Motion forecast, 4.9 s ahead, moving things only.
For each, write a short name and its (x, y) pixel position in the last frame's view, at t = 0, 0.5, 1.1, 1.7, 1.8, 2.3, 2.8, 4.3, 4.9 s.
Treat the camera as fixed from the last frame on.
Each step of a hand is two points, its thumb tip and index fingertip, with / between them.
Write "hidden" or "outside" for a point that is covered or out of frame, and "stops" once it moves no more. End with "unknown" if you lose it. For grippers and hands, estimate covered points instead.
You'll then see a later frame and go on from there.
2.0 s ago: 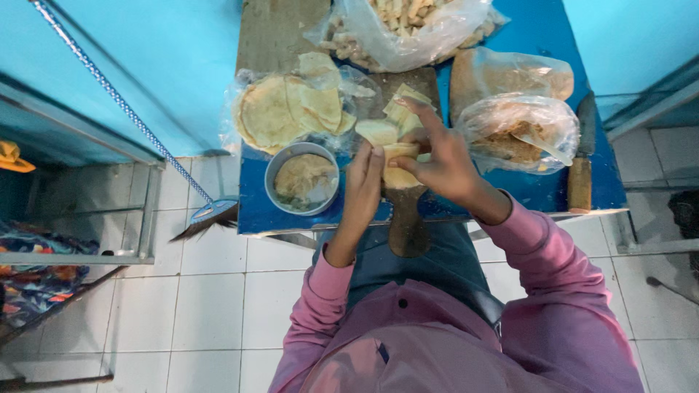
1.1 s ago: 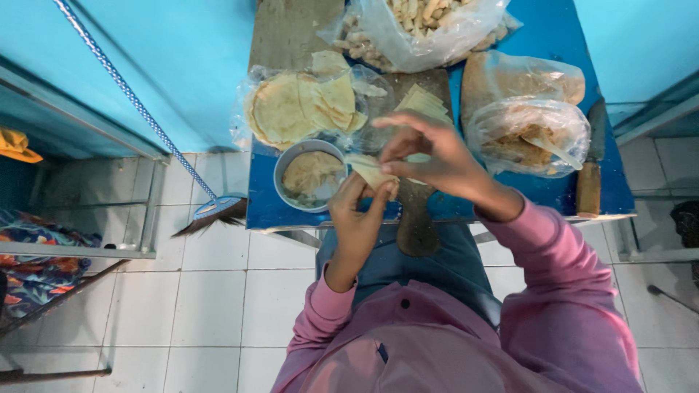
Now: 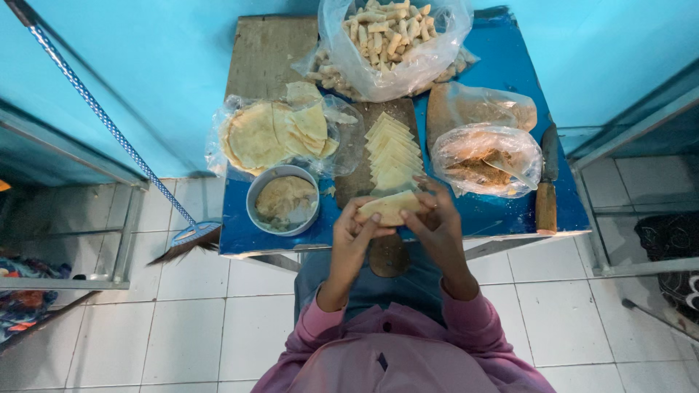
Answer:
light blue bowl of paste: (283, 201) (283, 201) (283, 201) (312, 202) (313, 201) (315, 204) stops
left hand: (378, 214)/(380, 201) (378, 202)/(370, 188) (333, 229)/(300, 217) (335, 221)/(285, 202) (336, 220)/(291, 203) (341, 221)/(304, 206) (341, 225)/(309, 208) (340, 221)/(311, 201) (340, 223)/(314, 203)
right hand: (402, 213)/(418, 177) (408, 190)/(424, 160) (418, 189)/(438, 164) (373, 213)/(346, 203) (364, 215)/(340, 203) (362, 220)/(340, 217) (349, 223)/(332, 216) (344, 200)/(329, 190) (369, 206)/(346, 197)

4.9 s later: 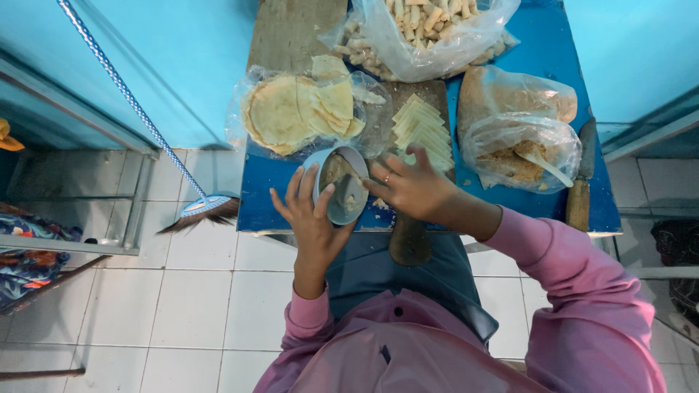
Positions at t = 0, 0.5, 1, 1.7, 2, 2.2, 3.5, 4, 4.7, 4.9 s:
light blue bowl of paste: (339, 186) (339, 186) (339, 185) (339, 186) (339, 185) (337, 184) (320, 183) stops
left hand: (357, 206)/(333, 185) (358, 206)/(334, 186) (357, 207)/(334, 186) (357, 206)/(335, 186) (358, 207)/(334, 186) (359, 207)/(331, 185) (412, 207)/(409, 181) (410, 207)/(410, 181) (413, 193)/(408, 161) (413, 193)/(407, 161)
right hand: (388, 191)/(365, 180) (388, 197)/(364, 188) (385, 195)/(368, 193) (386, 197)/(360, 185) (385, 200)/(361, 197) (384, 199)/(364, 199) (430, 185)/(432, 159) (423, 188)/(414, 156) (430, 157)/(408, 142) (422, 172)/(421, 137)

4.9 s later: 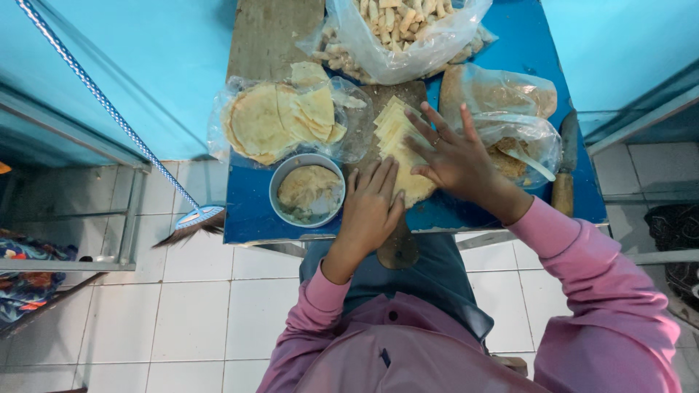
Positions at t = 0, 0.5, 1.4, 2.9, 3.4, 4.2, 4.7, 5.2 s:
white plastic spoon: (530, 162) (530, 162) (530, 162) (530, 162) (530, 162) (531, 164) (538, 165) (426, 188)
left hand: (401, 195)/(394, 163) (400, 196)/(394, 164) (402, 174)/(392, 142) (395, 173)/(386, 138) (393, 199)/(378, 183) (374, 197)/(367, 176) (374, 199)/(366, 177) (379, 199)/(371, 181)
right hand: (409, 173)/(407, 138) (413, 172)/(401, 140) (411, 116)/(389, 119) (402, 126)/(394, 84) (517, 169)/(530, 143) (546, 158)/(561, 142) (567, 166)/(581, 160) (456, 189)/(464, 180)

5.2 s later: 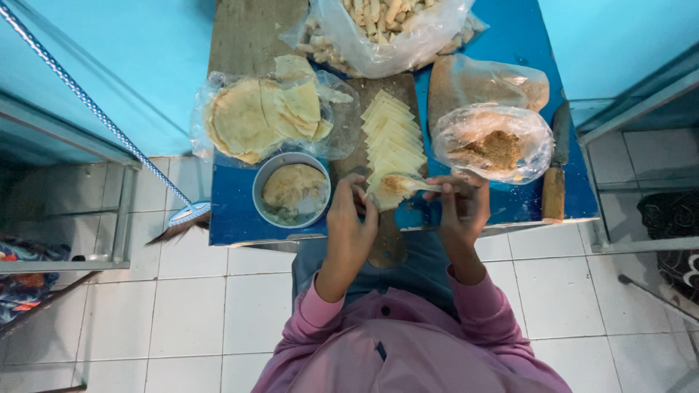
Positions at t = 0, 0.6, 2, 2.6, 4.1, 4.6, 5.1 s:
white plastic spoon: (416, 184) (483, 169) (485, 157) stops
pale triangular pastry wrapper: (389, 192) (391, 188) (390, 190) (391, 190) (386, 176) stops
left hand: (369, 196)/(361, 178) (373, 194)/(366, 181) (384, 202)/(387, 185) (388, 203)/(389, 192) (381, 197)/(384, 182) (377, 188)/(382, 176) (377, 184)/(382, 178)
right hand: (447, 184)/(456, 174) (511, 190)/(529, 186) (395, 192)/(414, 166) (405, 202)/(397, 170) (395, 190)/(386, 162) (393, 185)/(388, 147) (389, 187)/(384, 159)

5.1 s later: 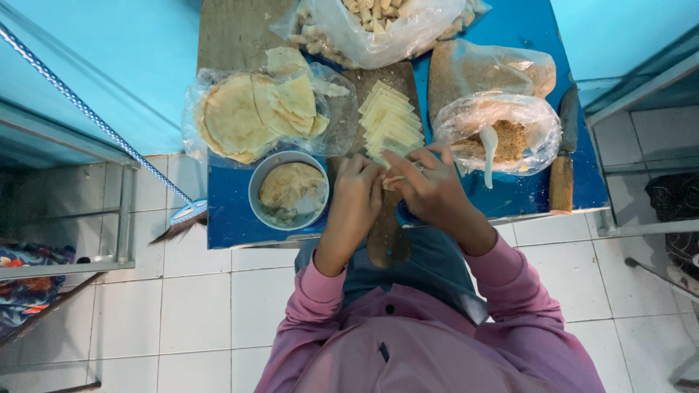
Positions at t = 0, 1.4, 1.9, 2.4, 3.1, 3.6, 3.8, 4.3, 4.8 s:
white plastic spoon: (489, 150) (489, 150) (489, 150) (489, 150) (518, 138) (514, 143) (519, 145) (518, 143) (513, 159)
pale triangular pastry wrapper: hidden (395, 160) (394, 173) (394, 190) stops
left hand: (378, 178)/(382, 172) (377, 161)/(373, 140) (402, 184)/(382, 144) (380, 170)/(365, 154) (375, 178)/(371, 162) (374, 186)/(372, 180) (371, 189)/(368, 174) stops
right hand: (390, 181)/(384, 153) (401, 151)/(418, 104) (412, 187)/(405, 128) (469, 131)/(491, 95) (531, 143)/(549, 123) (545, 143)/(568, 123) (555, 147)/(579, 131) (544, 142)/(571, 122) (548, 157)/(575, 143)

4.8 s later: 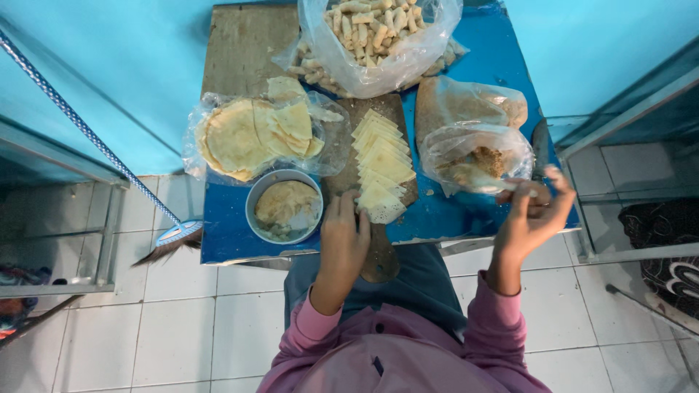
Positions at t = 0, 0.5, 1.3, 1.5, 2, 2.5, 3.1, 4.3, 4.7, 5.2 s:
white plastic spoon: (494, 183) (391, 201) (477, 161) (470, 171) stops
left hand: (362, 209)/(359, 194) (363, 207)/(361, 198) (369, 205)/(368, 200) (365, 209)/(371, 200) (371, 213)/(374, 203) (371, 213)/(372, 201) (374, 215)/(374, 205) (369, 201)/(372, 195) (368, 199)/(370, 194) (365, 192)/(365, 184)
right hand: (525, 182)/(548, 170) (431, 207)/(444, 191) (485, 183)/(497, 160) (435, 199)/(449, 185) (393, 210)/(417, 184) (378, 215)/(386, 187) (386, 210)/(389, 181) (386, 195)/(375, 166) (379, 199)/(372, 172) (381, 194)/(370, 170)

